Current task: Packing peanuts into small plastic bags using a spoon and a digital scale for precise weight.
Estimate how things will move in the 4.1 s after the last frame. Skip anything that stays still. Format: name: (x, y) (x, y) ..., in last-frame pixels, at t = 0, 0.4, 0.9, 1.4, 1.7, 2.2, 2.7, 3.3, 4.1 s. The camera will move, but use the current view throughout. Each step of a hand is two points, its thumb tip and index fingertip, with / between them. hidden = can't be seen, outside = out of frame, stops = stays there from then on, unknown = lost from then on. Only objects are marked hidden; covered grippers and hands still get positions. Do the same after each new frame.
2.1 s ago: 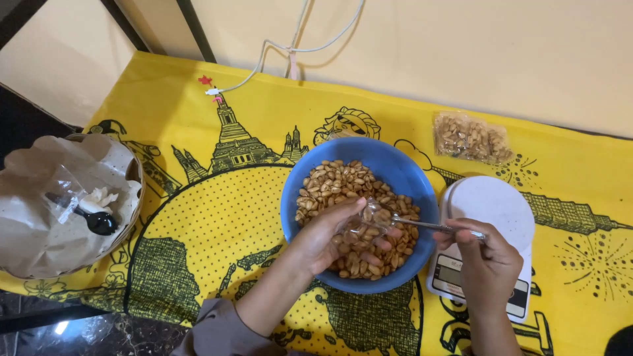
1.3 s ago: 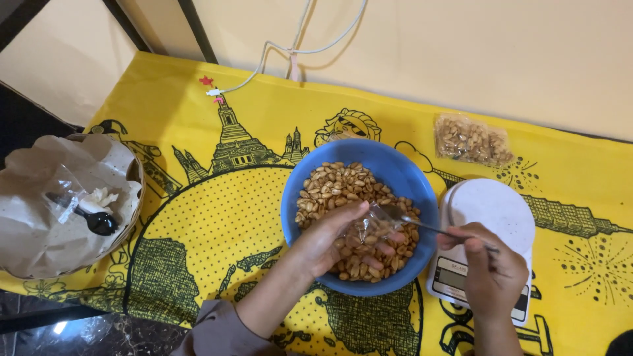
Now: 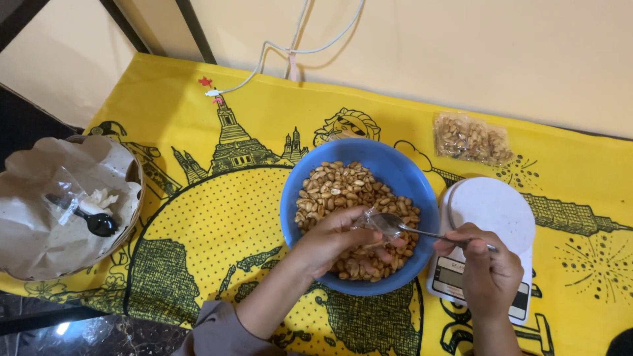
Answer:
metal spoon: (431, 234) (433, 219) (406, 220) (401, 229) (413, 226) (449, 222) (431, 234) (431, 244) (436, 210)
small clear plastic bag of peanuts: (371, 235) (343, 208) (341, 203) (338, 199) (337, 199) (366, 227) (366, 228) (374, 236) (349, 207)
left hand: (380, 239)/(388, 231) (353, 200)/(368, 190) (344, 190)/(366, 184) (328, 176)/(359, 177) (328, 176)/(356, 173) (366, 200)/(391, 215) (363, 200)/(387, 218) (377, 236)/(390, 235) (349, 195)/(369, 190)
right hand: (475, 244)/(451, 235) (472, 223)/(453, 223) (434, 225)/(417, 219) (425, 227)/(411, 228) (447, 219)/(428, 223) (499, 233)/(483, 231) (472, 262)/(458, 244) (480, 266)/(460, 250) (473, 216)/(462, 217)

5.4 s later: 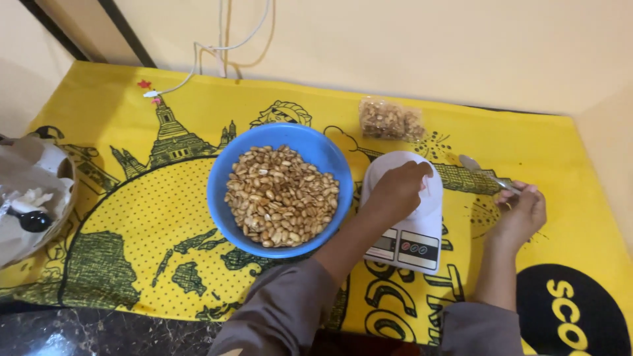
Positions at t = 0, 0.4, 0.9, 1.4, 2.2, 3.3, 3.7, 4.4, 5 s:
metal spoon: (493, 177) (500, 180) (480, 185) (477, 187) (473, 190) (461, 186) (462, 184) (453, 186) (451, 187)
small clear plastic bag of peanuts: (419, 186) (420, 187) (411, 188) stops
left hand: (413, 189)/(431, 175) (422, 175)/(423, 160) (403, 185)/(400, 169) (404, 183)/(399, 169) (407, 190)/(402, 168) (406, 190)/(403, 169) (404, 190)/(402, 170) (414, 199)/(409, 175) (411, 192)/(411, 182)
right hand: (534, 188)/(517, 186) (538, 182)/(516, 189) (535, 180)/(509, 184) (534, 180)/(506, 185) (528, 178)/(501, 187) (512, 179)/(489, 185) (514, 180)/(491, 184) (493, 174)/(470, 184) (488, 175)/(470, 183)

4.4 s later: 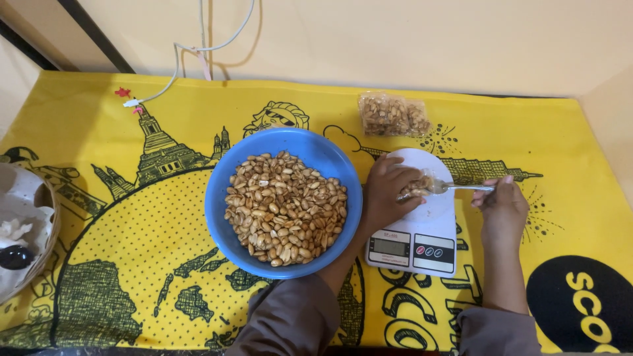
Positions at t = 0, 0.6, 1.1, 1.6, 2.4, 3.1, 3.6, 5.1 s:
metal spoon: (466, 187) (463, 187) (464, 188) (478, 189) (403, 185) (480, 190) (476, 191) (456, 188)
left hand: (425, 200)/(420, 175) (422, 193)/(422, 182) (421, 187)/(421, 186) (421, 189)/(419, 185) (409, 194)/(412, 171) (412, 194)/(411, 174) stops
right hand: (510, 176)/(485, 185) (504, 177)/(484, 184) (505, 176)/(483, 185) (527, 178)/(503, 186) (464, 184)/(430, 189) (542, 180)/(512, 189) (538, 181)/(509, 189) (498, 176)/(476, 184)

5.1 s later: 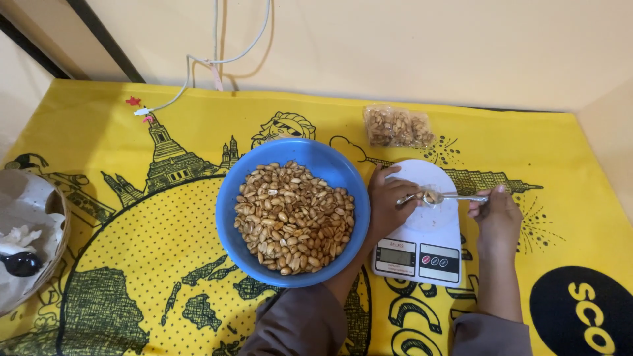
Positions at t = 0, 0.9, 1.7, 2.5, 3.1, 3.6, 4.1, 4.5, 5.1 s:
metal spoon: (460, 197) (472, 197) (488, 199) (379, 208) (520, 202) (497, 204) stops
left hand: (421, 201)/(421, 191) (420, 194)/(422, 192) (426, 200)/(422, 174) (412, 187)/(416, 172) (411, 188)/(411, 175) (410, 190)/(411, 178) (412, 193)/(413, 177) stops
right hand: (501, 186)/(479, 194) (518, 187)/(494, 197) (548, 198)/(518, 200) (404, 216)/(399, 210) (576, 200)/(546, 205) (545, 193)/(522, 200) (544, 192)/(522, 199) (545, 192)/(521, 201) (548, 195)/(525, 203)

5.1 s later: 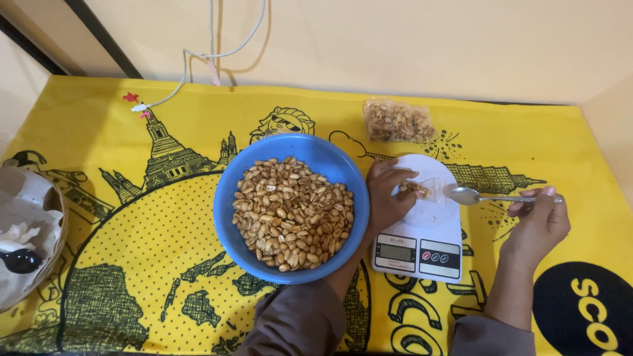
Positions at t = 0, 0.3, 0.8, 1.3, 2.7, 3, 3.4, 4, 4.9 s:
metal spoon: (500, 199) (499, 198) (471, 194) (468, 197) (421, 190) (434, 187) (507, 198) (495, 198) (466, 196)
left hand: (413, 193)/(416, 176) (413, 192)/(416, 176) (416, 194)/(418, 178) (418, 195)/(419, 179) (413, 185)/(400, 170) (413, 185)/(406, 176) (415, 187)/(415, 176) (417, 189)/(417, 181) (418, 192)/(419, 184)
right hand: (552, 190)/(529, 198) (549, 187)/(525, 196) (512, 183)/(489, 191) (505, 185)/(488, 193) (469, 193)/(447, 195) (474, 195)/(453, 200) (556, 199)/(533, 203) (538, 195)/(521, 200) (503, 190)/(486, 195)

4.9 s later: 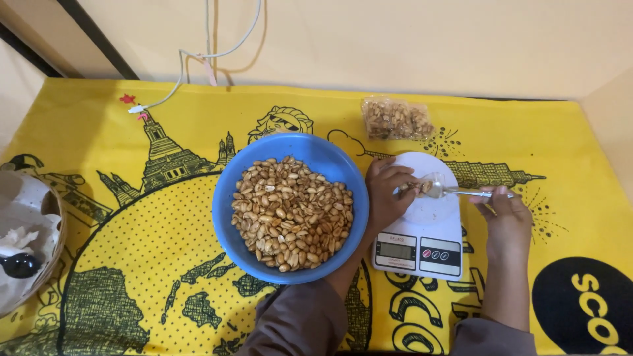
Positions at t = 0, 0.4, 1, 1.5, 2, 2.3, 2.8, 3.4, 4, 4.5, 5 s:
metal spoon: (465, 193) (476, 191) (512, 192) (443, 207) (488, 198) (472, 201) (453, 199) (449, 203) (445, 202) (446, 203) (451, 208)
small clear plastic bag of peanuts: (423, 186) (426, 184) (426, 185) (421, 186) (422, 189) (418, 186) (413, 186) (412, 187) stops
left hand: (417, 189)/(418, 181) (415, 188)/(418, 183) (411, 182)/(414, 176) (419, 186)/(413, 181) (407, 183)/(413, 177) (405, 184)/(411, 173) (403, 184)/(410, 172) (401, 181)/(408, 173) (397, 181)/(403, 173) (389, 188)/(403, 170) (394, 194)/(408, 172)
right hand: (502, 186)/(484, 191) (512, 190)/(496, 193) (552, 197)/(532, 197) (480, 212)/(460, 213) (528, 213)/(514, 208) (509, 212)/(502, 210) (478, 214)/(468, 204) (474, 216)/(463, 208) (474, 220)/(461, 209) (476, 219)/(462, 210) (484, 213)/(466, 214)

